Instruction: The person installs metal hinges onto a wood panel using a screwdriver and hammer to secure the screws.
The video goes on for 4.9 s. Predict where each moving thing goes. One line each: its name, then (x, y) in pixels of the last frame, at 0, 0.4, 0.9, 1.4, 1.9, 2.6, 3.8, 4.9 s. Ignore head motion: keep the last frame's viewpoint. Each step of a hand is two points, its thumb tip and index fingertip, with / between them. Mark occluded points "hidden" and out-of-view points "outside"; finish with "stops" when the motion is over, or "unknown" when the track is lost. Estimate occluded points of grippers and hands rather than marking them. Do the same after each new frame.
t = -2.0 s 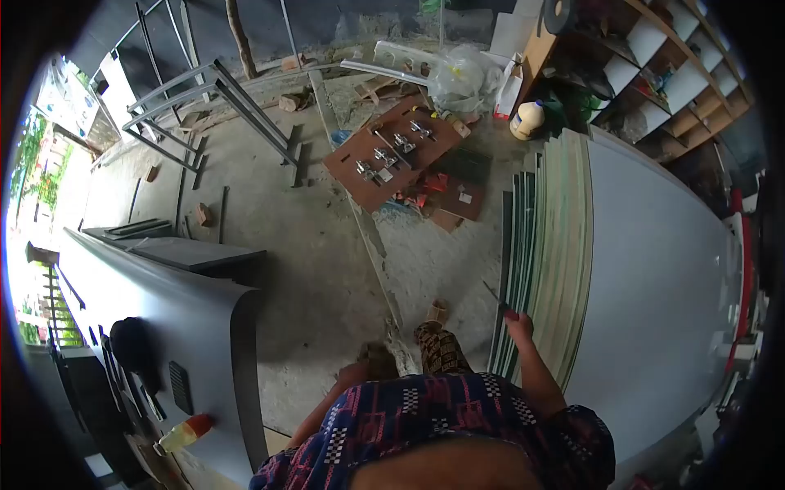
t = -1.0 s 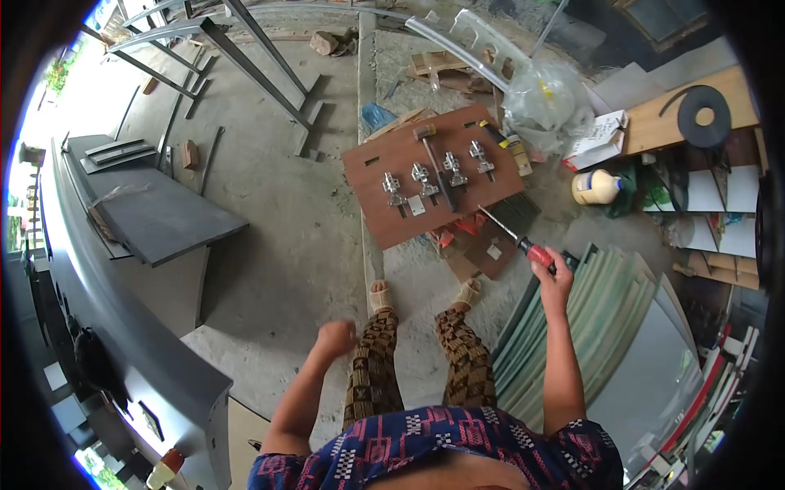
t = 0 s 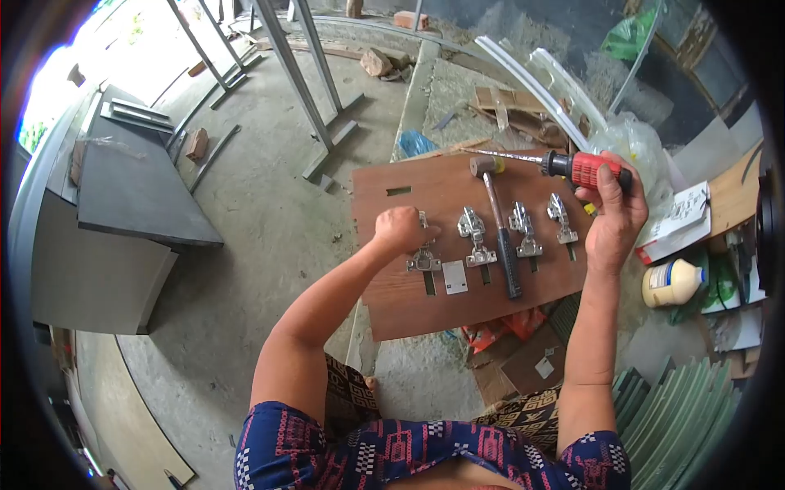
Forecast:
red and black screwdriver: (558, 164) (536, 180) (487, 202) (400, 155) (394, 144) (384, 133) (375, 136) (376, 139)
metal cabinet hinge: (423, 245) (415, 245) (386, 206) (382, 206) (378, 196) (368, 200) stops
left hand: (436, 231)/(409, 228) (424, 228)/(408, 225) (388, 188)/(374, 188) (398, 202)/(371, 192) (394, 197)/(369, 179) (401, 143)/(389, 133) stops
right hand: (607, 169)/(607, 156) (584, 181)/(587, 165) (525, 205)/(533, 185) (408, 139)/(421, 128) (392, 125)/(405, 121) (378, 108)/(377, 96) (365, 113)/(375, 98) (364, 117)/(380, 104)

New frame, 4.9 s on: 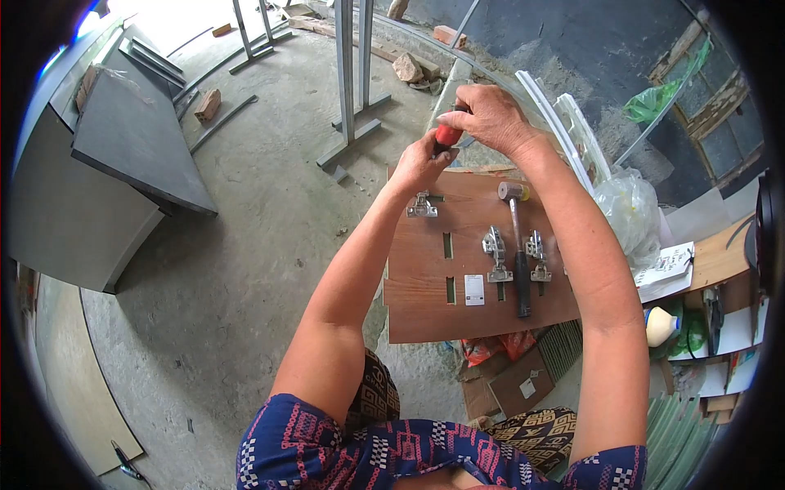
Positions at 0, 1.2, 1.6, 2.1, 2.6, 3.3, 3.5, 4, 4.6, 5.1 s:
red and black screwdriver: (443, 142) (421, 134) (415, 137) (419, 135) (418, 135) (417, 138) (417, 139) (420, 135) (423, 174) (417, 173)
left hand: (455, 154)/(444, 137) (431, 148)/(430, 133) (428, 150)/(423, 137) (431, 148)/(421, 132) (430, 149)/(421, 133) (430, 152)/(422, 136) (430, 153)/(423, 138) (434, 152)/(422, 140) (435, 196)/(427, 187) (430, 198)/(426, 189)
right hand: (449, 119)/(464, 111) (434, 111)/(431, 95) (428, 116)/(423, 101) (416, 105)/(435, 101) (421, 109)/(431, 101) (418, 116)/(429, 107) (411, 117)/(434, 110) (421, 106)/(443, 104) (436, 150)/(432, 133) (426, 151)/(431, 142)

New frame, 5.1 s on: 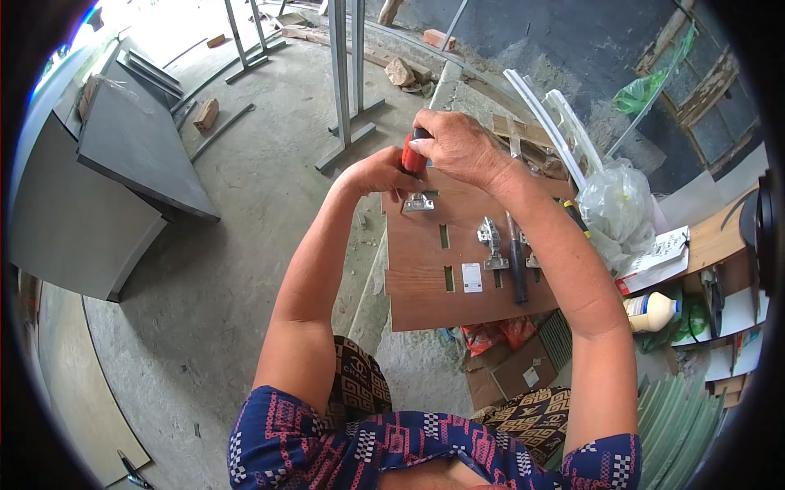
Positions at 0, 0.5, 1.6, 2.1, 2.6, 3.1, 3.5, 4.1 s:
red and black screwdriver: (412, 164) (409, 165) (449, 150) (468, 168) (465, 170) (462, 171) (461, 170) (454, 169)
left hand: (425, 188)/(421, 181) (424, 191)/(421, 183) (458, 173)/(454, 158) (476, 188)/(473, 175) (471, 190)/(471, 179) (471, 189)/(467, 173) (467, 189)/(459, 183) (464, 190)/(459, 186)
right hand: (419, 143)/(423, 135) (412, 144)/(418, 131) (466, 132)/(468, 124) (486, 153)/(484, 143) (480, 154)/(478, 142) (462, 153)/(485, 148) (471, 154)/(471, 142) (480, 191)/(493, 183)

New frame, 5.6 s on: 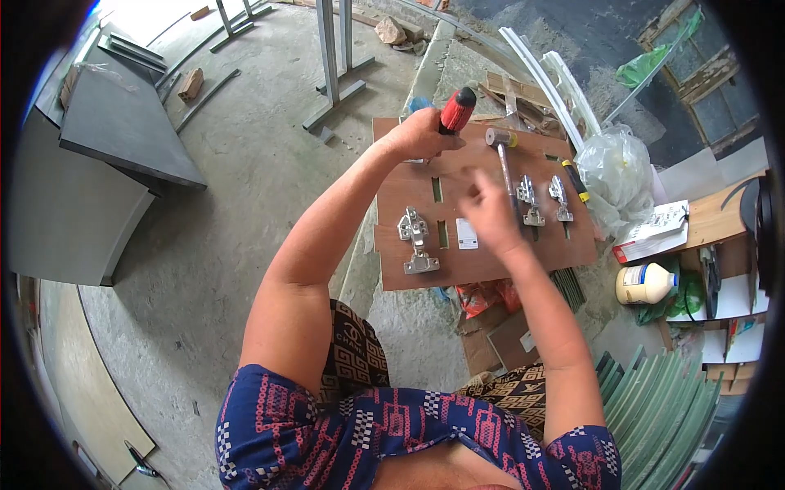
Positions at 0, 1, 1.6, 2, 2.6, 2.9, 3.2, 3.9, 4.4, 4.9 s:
red and black screwdriver: (450, 122) (471, 174) (465, 172) (464, 175) (467, 179) (467, 176) (467, 177) (430, 176) (419, 177) (418, 175)
left hand: (459, 146)/(446, 140) (473, 204)/(461, 191) (463, 206)/(458, 194) (460, 209)/(457, 198) (461, 211)/(458, 199) (463, 210)/(457, 201) (461, 210)/(461, 198) (429, 215)/(433, 203) (418, 218)/(416, 208) (415, 215)/(420, 203)
right hand: (456, 198)/(463, 177) (500, 154)/(490, 132) (484, 149)/(498, 146) (487, 159)/(490, 141) (478, 157)/(508, 156) (487, 162)/(502, 152) (483, 159)/(493, 150) (429, 153)/(464, 148) (415, 158)/(443, 150) (429, 158)/(431, 145)

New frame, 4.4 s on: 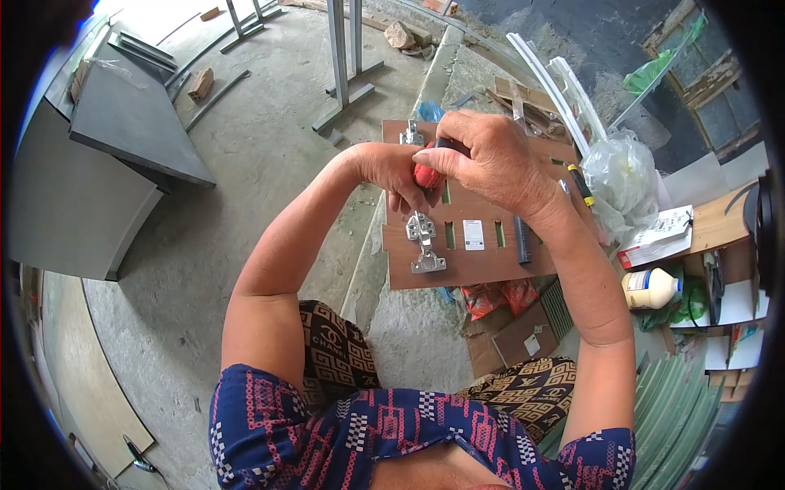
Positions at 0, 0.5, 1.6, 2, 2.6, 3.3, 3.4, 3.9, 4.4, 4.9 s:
red and black screwdriver: (427, 176) (426, 174) (429, 175) (430, 176) (504, 215) (500, 234) (498, 233) (496, 236) stops
left hand: (425, 216)/(424, 207) (422, 214)/(427, 203) (425, 216)/(433, 205) (425, 216)/(433, 207) (498, 253)/(492, 238) (488, 268)/(480, 257) (485, 270)/(480, 257) (479, 272)/(478, 261) stops
right hand: (424, 157)/(450, 150) (436, 157)/(439, 145) (437, 157)/(449, 150) (435, 158)/(451, 143) (536, 194)/(533, 175) (528, 224)/(526, 208) (528, 225)/(527, 208) (516, 233)/(540, 225) (528, 232)/(525, 211) (508, 239)/(546, 225)

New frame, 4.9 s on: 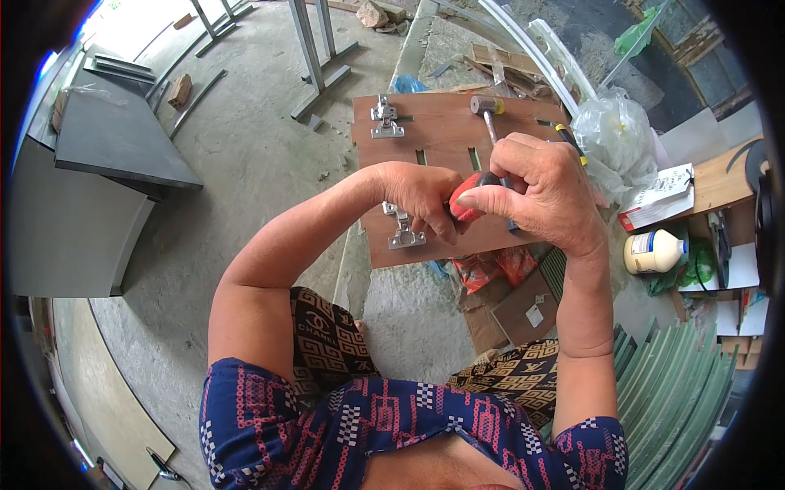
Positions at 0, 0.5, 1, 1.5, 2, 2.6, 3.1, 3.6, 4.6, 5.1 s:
red and black screwdriver: (464, 206) (465, 189) (409, 204) (399, 205) (405, 206) (405, 208) (416, 176) (523, 100) (566, 149) (606, 166)
metal cabinet hinge: hidden hidden (556, 165) (556, 165) (556, 165) (556, 165) (556, 165) (556, 165) (572, 167) (582, 191)
left hand: (449, 243)/(453, 234) (460, 233)/(461, 217) (411, 242)/(411, 229) (402, 247)/(404, 234) (400, 250)/(409, 238) (400, 250)/(406, 237) (432, 217)/(432, 203) (547, 123)/(542, 117) (581, 162)/(574, 154) (618, 181)/(611, 177)
right hand: (468, 203)/(515, 184) (476, 171)/(517, 164) (411, 185)/(417, 158) (410, 202)/(404, 174) (410, 214)/(434, 184) (407, 208)/(427, 187) (526, 122)/(540, 128) (621, 149)/(624, 136) (577, 177)/(582, 180) (579, 199)/(587, 204)

